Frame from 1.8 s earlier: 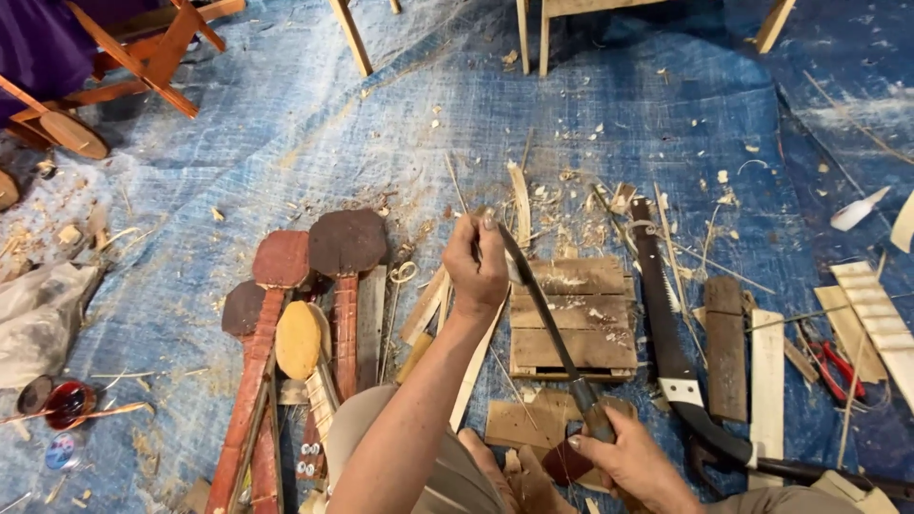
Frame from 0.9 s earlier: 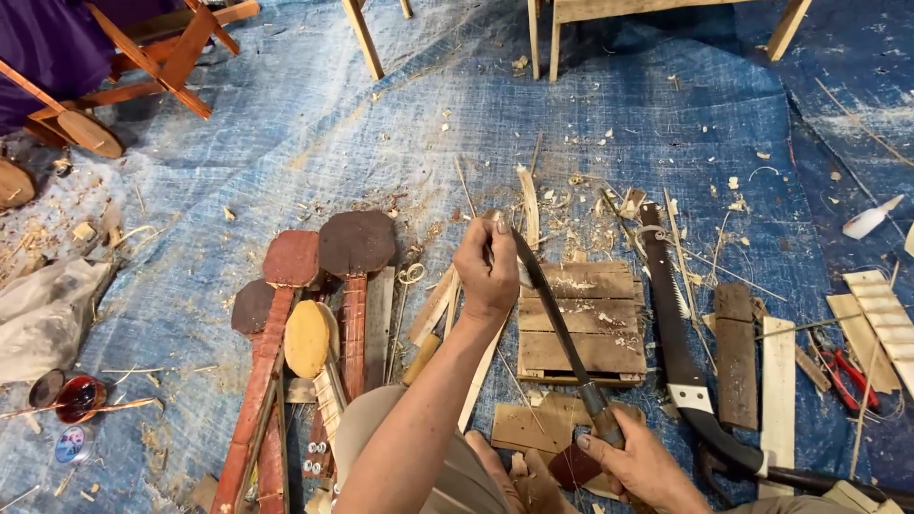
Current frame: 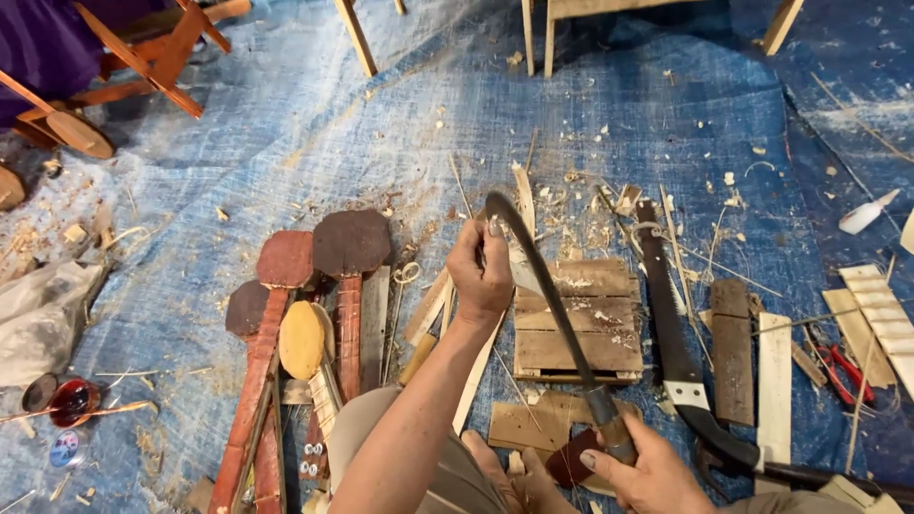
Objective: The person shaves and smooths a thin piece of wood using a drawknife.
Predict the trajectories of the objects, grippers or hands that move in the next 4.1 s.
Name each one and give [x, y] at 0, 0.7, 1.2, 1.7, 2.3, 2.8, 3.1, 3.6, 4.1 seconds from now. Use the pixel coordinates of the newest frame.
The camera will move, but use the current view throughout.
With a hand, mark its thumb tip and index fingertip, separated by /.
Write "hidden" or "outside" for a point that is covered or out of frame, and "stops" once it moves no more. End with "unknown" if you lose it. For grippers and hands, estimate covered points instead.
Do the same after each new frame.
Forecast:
right hand: [591, 455]/[594, 433] [580, 442]/[583, 425] [578, 450]/[590, 438] [592, 449]/[597, 432] [591, 456]/[600, 445] [592, 455]/[600, 443] [573, 449]/[585, 442] stops

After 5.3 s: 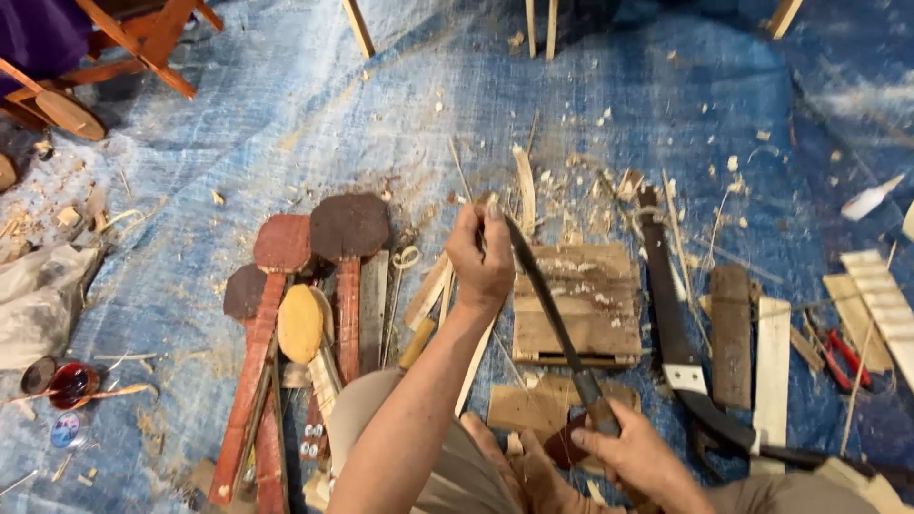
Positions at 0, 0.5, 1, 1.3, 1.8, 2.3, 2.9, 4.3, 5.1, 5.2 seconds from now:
curved knife with wooden handle: [568, 350] [564, 352] [568, 351] [567, 342] [567, 347] [581, 333] [576, 336] [577, 335] [562, 346] [563, 345]

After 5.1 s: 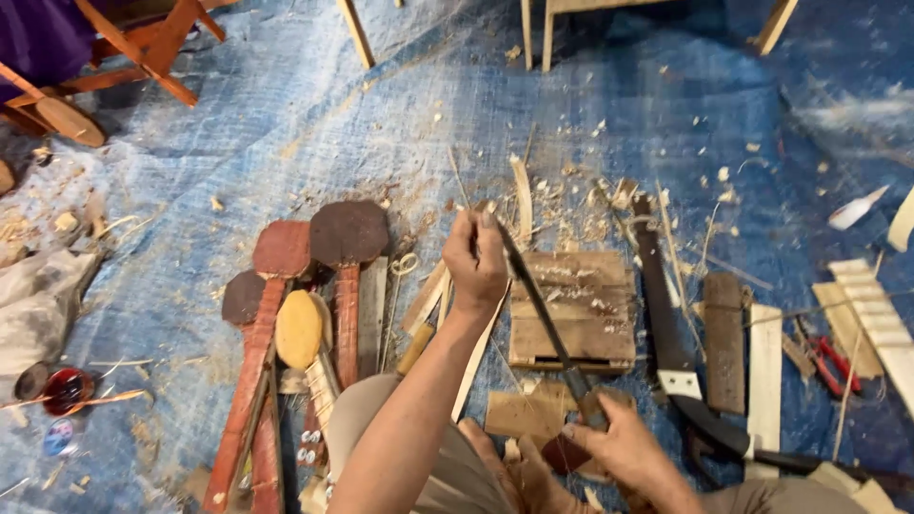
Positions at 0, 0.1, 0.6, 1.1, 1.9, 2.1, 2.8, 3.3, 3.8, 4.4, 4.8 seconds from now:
curved knife with wooden handle: [560, 351] [561, 350] [560, 349] [568, 343] [583, 347] [584, 347] [586, 338] [573, 345] stops
small thin piece of wood: [481, 208] [483, 209] [483, 209] [484, 215] [518, 203] [510, 204] [502, 210] stops
left hand: [488, 220]/[494, 237] [488, 223]/[495, 239] [498, 228]/[501, 241] [492, 224]/[496, 242] [527, 208]/[529, 235] [517, 211]/[524, 234] [513, 218]/[516, 239] [506, 217]/[509, 239] [507, 219]/[513, 241] [504, 224]/[506, 245] [511, 222]/[514, 242]
right hand: [570, 432]/[576, 424] [565, 436]/[578, 428] [569, 434]/[580, 425] [576, 439]/[588, 428] [585, 427]/[598, 424] [585, 428]/[597, 423] [592, 437]/[603, 429] [578, 433]/[589, 425] [578, 428]/[591, 425] [580, 436]/[589, 432] [579, 437]/[591, 432]

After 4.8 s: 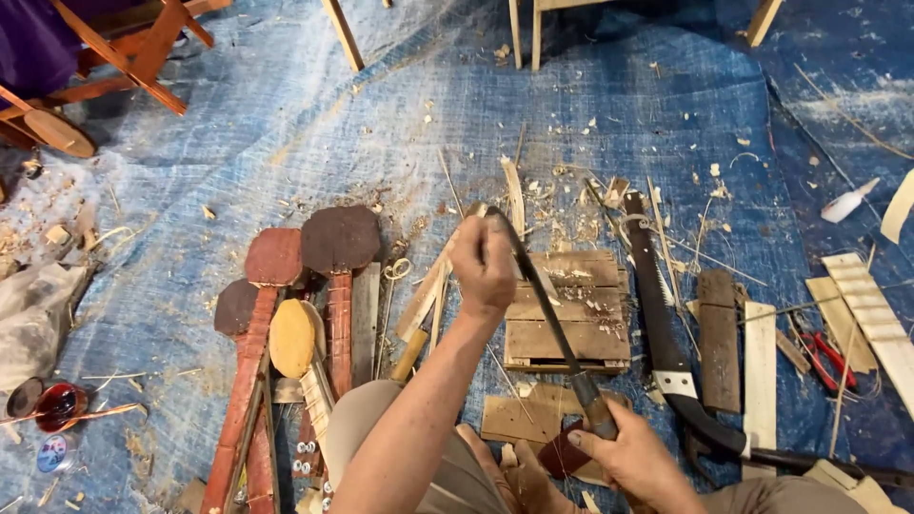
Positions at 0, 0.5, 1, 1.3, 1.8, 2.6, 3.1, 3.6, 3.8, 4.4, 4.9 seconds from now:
right hand: [573, 438]/[585, 433] [587, 441]/[597, 432] [579, 437]/[591, 433] [576, 440]/[594, 439] [584, 443]/[593, 428] [576, 435]/[585, 432] [576, 439]/[590, 436] [580, 439]/[589, 432] [581, 437]/[587, 430] [589, 445]/[594, 432] [591, 444]/[597, 436]

